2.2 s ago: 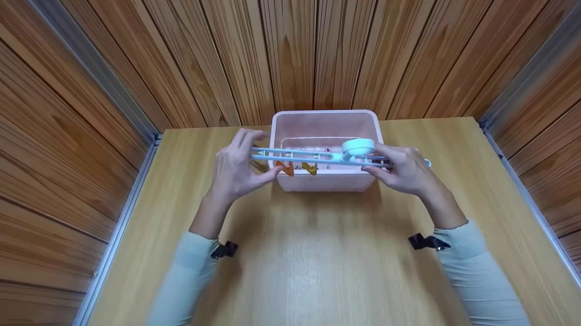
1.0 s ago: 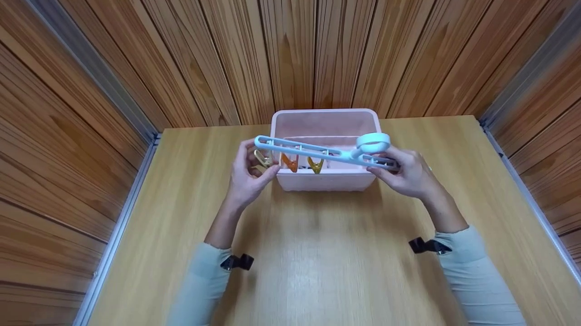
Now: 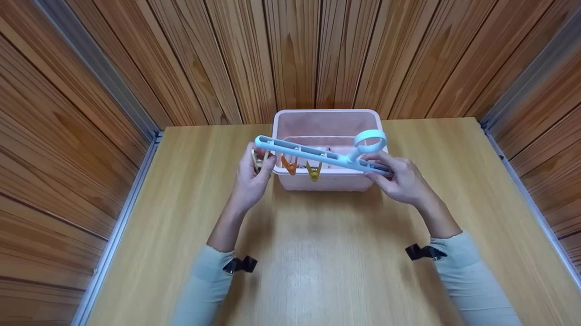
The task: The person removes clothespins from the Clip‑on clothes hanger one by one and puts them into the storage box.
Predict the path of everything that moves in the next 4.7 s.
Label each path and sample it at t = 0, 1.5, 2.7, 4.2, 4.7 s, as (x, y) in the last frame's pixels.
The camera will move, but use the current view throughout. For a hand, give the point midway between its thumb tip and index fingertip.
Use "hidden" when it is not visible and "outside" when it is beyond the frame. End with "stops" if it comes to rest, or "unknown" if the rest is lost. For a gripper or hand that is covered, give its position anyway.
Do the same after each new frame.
light blue clip-on clothes hanger: (350, 161) (354, 173) (363, 175) (352, 174) (360, 171)
left hand: (278, 155) (265, 162) (274, 171) (278, 157) (277, 153)
right hand: (368, 169) (374, 179) (386, 181) (372, 186) (380, 181)

